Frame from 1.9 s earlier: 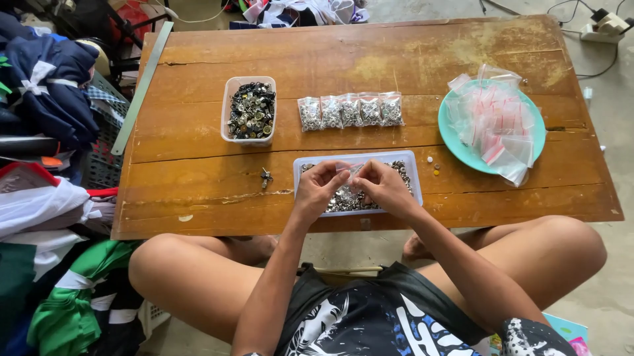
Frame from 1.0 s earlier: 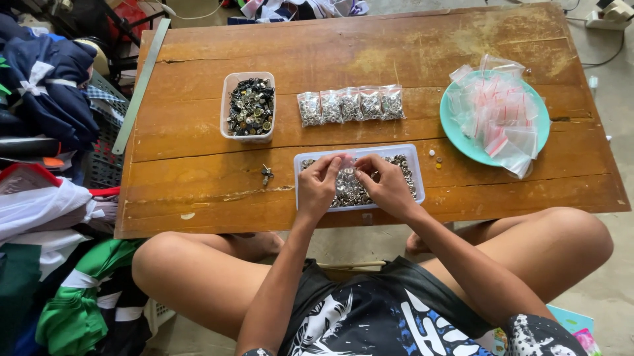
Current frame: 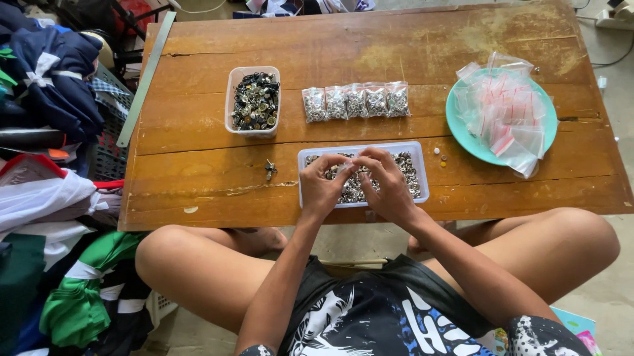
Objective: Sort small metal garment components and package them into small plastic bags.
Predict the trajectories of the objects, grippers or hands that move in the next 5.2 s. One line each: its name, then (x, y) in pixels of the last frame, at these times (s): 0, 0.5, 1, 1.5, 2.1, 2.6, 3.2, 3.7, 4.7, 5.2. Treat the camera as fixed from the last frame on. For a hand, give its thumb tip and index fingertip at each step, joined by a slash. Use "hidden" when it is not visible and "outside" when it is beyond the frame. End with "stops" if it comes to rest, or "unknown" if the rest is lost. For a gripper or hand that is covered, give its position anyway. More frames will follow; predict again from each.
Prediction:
small clear zip bag: (349, 172) (353, 173) (340, 170) (346, 164) (346, 165) (354, 162) (352, 167) (352, 168) (356, 170) (337, 162)
left hand: (357, 166)/(351, 160) (360, 167)/(360, 161) (356, 166)/(355, 149) (329, 152)/(325, 145) (333, 151)/(329, 148) (360, 181)/(360, 143) (360, 178)/(361, 149) (359, 180)/(361, 150) (358, 178)/(363, 159) (352, 165)/(344, 143)
right hand: (363, 172)/(353, 159) (361, 176)/(351, 169) (355, 177)/(347, 171) (359, 173)/(346, 175) (368, 164)/(356, 172) (364, 177)/(348, 168) (365, 184)/(349, 176) (360, 183)/(347, 172) (357, 188)/(347, 177) (354, 181)/(353, 177)

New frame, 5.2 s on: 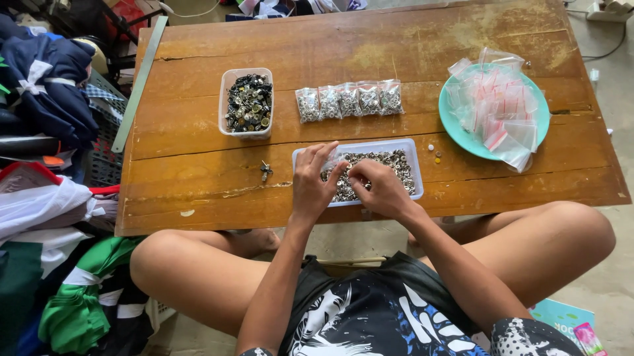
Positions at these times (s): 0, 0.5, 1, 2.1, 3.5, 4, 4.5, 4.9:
small clear zip bag: (332, 161) (331, 162) (336, 164) (345, 169) (347, 173) (348, 170) (335, 166) (333, 168)
left hand: (347, 164)/(338, 143) (346, 164)/(336, 144) (350, 169)/(342, 145) (353, 177)/(350, 156) (356, 180)/(349, 161) (357, 178)/(350, 158) (347, 169)/(343, 142) (344, 168)/(343, 146)
right hand: (349, 180)/(348, 176) (341, 201)/(342, 197) (352, 185)/(349, 176) (362, 165)/(361, 152) (361, 166)/(354, 155) (370, 157)/(360, 152) (356, 177)/(350, 169) (355, 181)/(352, 174)

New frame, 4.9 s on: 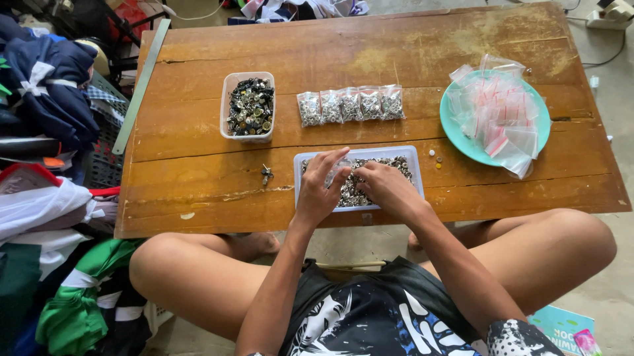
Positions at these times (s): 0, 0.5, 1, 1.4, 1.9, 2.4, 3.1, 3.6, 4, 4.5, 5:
left hand: (348, 171)/(348, 149) (362, 180)/(356, 153) (362, 181)/(355, 153) (361, 180)/(356, 156) (359, 179)/(353, 155) (357, 178)/(354, 154) (357, 177)/(354, 155) (360, 173)/(356, 153) (357, 174)/(353, 150) (354, 171)/(349, 150) (349, 167)/(343, 160)
right hand: (359, 184)/(355, 177) (364, 176)/(361, 169) (367, 169)/(363, 159) (365, 165)/(362, 156) (373, 165)/(360, 155) (357, 165)/(351, 157) (360, 165)/(356, 160) (363, 183)/(359, 170) (367, 177)/(362, 173) (371, 169)/(360, 164) (362, 170)/(356, 164)

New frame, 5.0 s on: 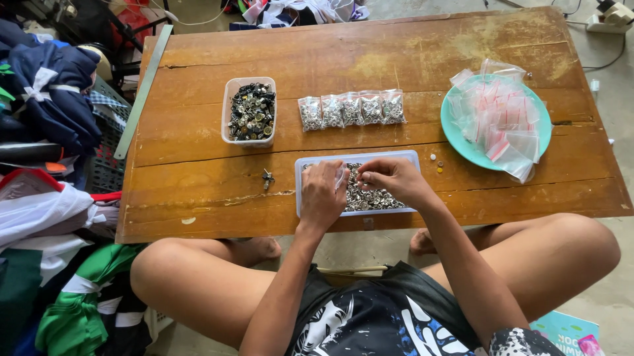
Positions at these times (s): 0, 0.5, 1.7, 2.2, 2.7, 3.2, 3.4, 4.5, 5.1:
left hand: (350, 173)/(345, 165) (345, 170)/(337, 172) (347, 171)/(341, 169) (343, 177)/(346, 172) (353, 186)/(349, 175) (355, 189)/(350, 173) (357, 193)/(353, 172) (363, 182)/(349, 165) (358, 182)/(349, 167)
right hand: (363, 176)/(357, 169) (368, 179)/(360, 171) (372, 177)/(358, 165) (358, 179)/(356, 165) (354, 182)/(344, 168) (360, 194)/(340, 178) (357, 189)/(351, 189) (357, 180)/(358, 168) (357, 189)/(353, 180)

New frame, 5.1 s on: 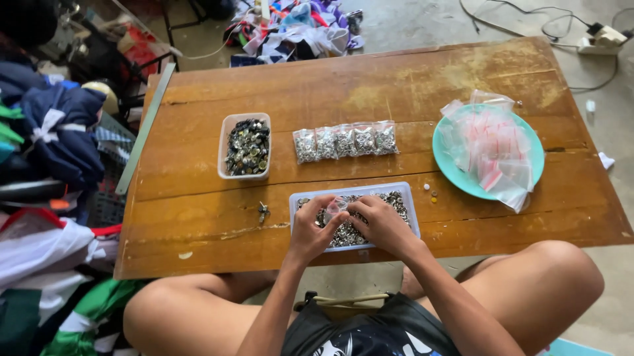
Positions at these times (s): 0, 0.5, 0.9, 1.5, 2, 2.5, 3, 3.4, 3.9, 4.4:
small clear zip bag: (335, 210) (341, 214) (343, 219) (343, 219) (338, 220) (342, 215) (347, 213) stops
left hand: (350, 214)/(341, 199) (355, 223)/(342, 205) (359, 226)/(349, 207) (359, 224)/(349, 207) (359, 219)/(343, 205) (359, 221)/(341, 207) (361, 219)/(352, 203) (361, 221)/(354, 205) (364, 222)/(355, 213) (363, 221)/(354, 214)
right hand: (351, 219)/(348, 210) (352, 221)/(356, 218) (350, 226)/(352, 214) (364, 220)/(364, 216) (366, 218)/(360, 213) (366, 212)/(361, 206) (381, 196)/(368, 185) (376, 206)/(357, 201) (363, 209)/(357, 205) (367, 207)/(353, 202)

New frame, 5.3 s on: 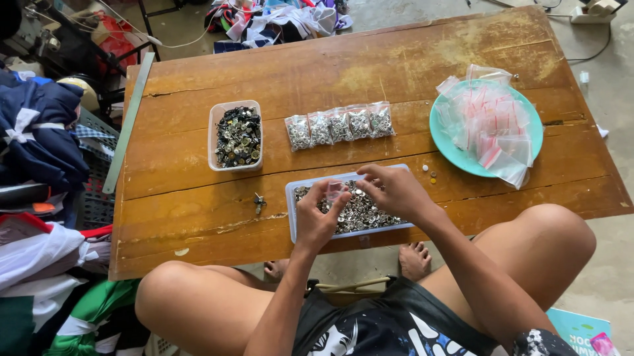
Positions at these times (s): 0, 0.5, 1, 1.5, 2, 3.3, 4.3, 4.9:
small clear zip bag: (336, 192) (324, 187) (322, 189) (331, 190) (344, 194) (328, 189) (328, 194) (336, 196)
left hand: (352, 194)/(342, 184) (340, 186)/(330, 175) (339, 187)/(331, 178) (347, 191)/(338, 176) (357, 197)/(347, 175) (339, 185)/(331, 170) (341, 191)/(334, 174) (349, 196)/(341, 176)
right hand: (362, 184)/(356, 172) (356, 196)/(351, 193) (358, 195)/(353, 191) (368, 179)/(354, 171) (371, 183)/(354, 172) (365, 196)/(373, 188) (363, 196)/(355, 190) (369, 190)/(359, 187)

